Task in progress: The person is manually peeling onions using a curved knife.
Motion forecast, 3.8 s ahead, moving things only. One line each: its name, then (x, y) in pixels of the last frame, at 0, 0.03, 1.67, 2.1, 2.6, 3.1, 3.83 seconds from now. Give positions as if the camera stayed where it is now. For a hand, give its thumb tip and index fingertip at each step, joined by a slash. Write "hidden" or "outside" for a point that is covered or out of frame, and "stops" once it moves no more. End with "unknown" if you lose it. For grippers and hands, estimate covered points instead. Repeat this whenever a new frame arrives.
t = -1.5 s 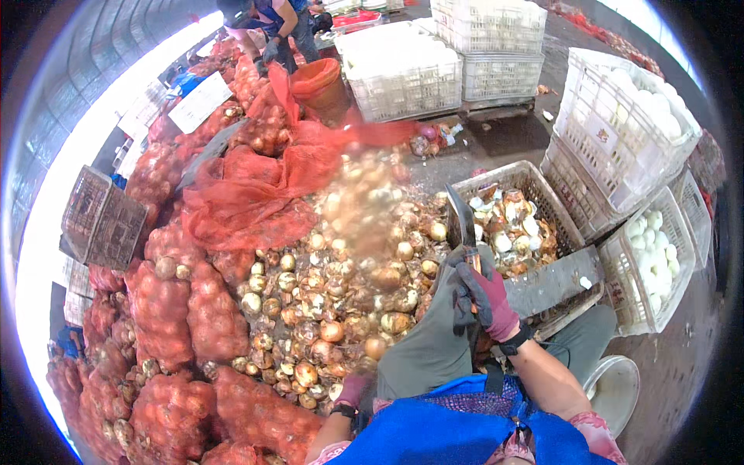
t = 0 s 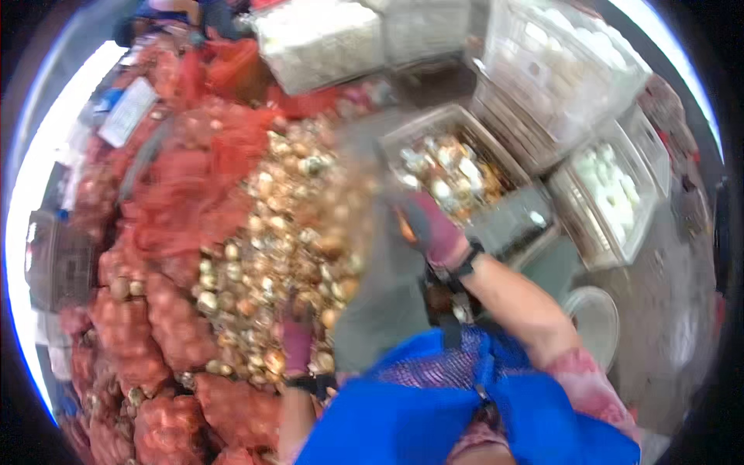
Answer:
curved knife with orange handle: (398, 209) (359, 201) (355, 170) (359, 170) (355, 174) (358, 173) (355, 186)
small pale onion: hidden hidden (307, 384) (307, 384) (307, 384) (307, 384) (288, 409)
left hand: (295, 331)/(276, 318) (286, 314)/(266, 302) (332, 386)/(320, 384) (330, 360)/(321, 356) (337, 377)/(333, 372) (337, 371)/(335, 360) (305, 415)/(288, 417)
right hand: (361, 228)/(347, 205) (363, 226)/(346, 194) (364, 168)/(341, 179) (367, 172)/(344, 181) (366, 175)/(345, 183) (369, 173)/(349, 184) (365, 221)/(348, 211)

